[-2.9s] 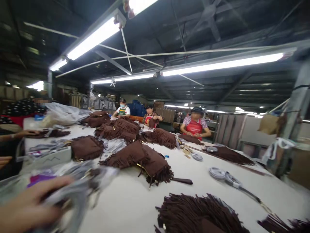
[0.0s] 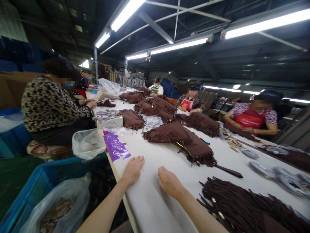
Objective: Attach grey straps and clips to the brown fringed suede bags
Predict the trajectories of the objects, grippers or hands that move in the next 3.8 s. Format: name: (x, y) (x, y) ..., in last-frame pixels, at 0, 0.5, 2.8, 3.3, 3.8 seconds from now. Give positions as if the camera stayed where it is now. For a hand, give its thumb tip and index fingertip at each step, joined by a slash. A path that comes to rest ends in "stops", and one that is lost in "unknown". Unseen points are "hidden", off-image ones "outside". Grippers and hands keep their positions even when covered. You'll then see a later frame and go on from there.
brown fringed suede bag: (254, 211) (254, 211) outside outside outside
left hand: (137, 168)/(146, 161) (137, 168)/(146, 160) outside outside outside

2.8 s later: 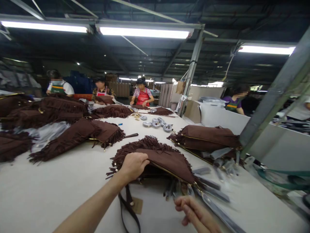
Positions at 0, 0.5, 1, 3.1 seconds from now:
brown fringed suede bag: (155, 163) (150, 165) (146, 169) (142, 164)
left hand: (147, 162)/(145, 165) (133, 161)/(132, 166) (156, 199)/(157, 199) (162, 174)/(170, 172)
right hand: (185, 201)/(179, 209) (181, 201)/(179, 206) (182, 193)/(187, 204) (177, 180)/(179, 190)

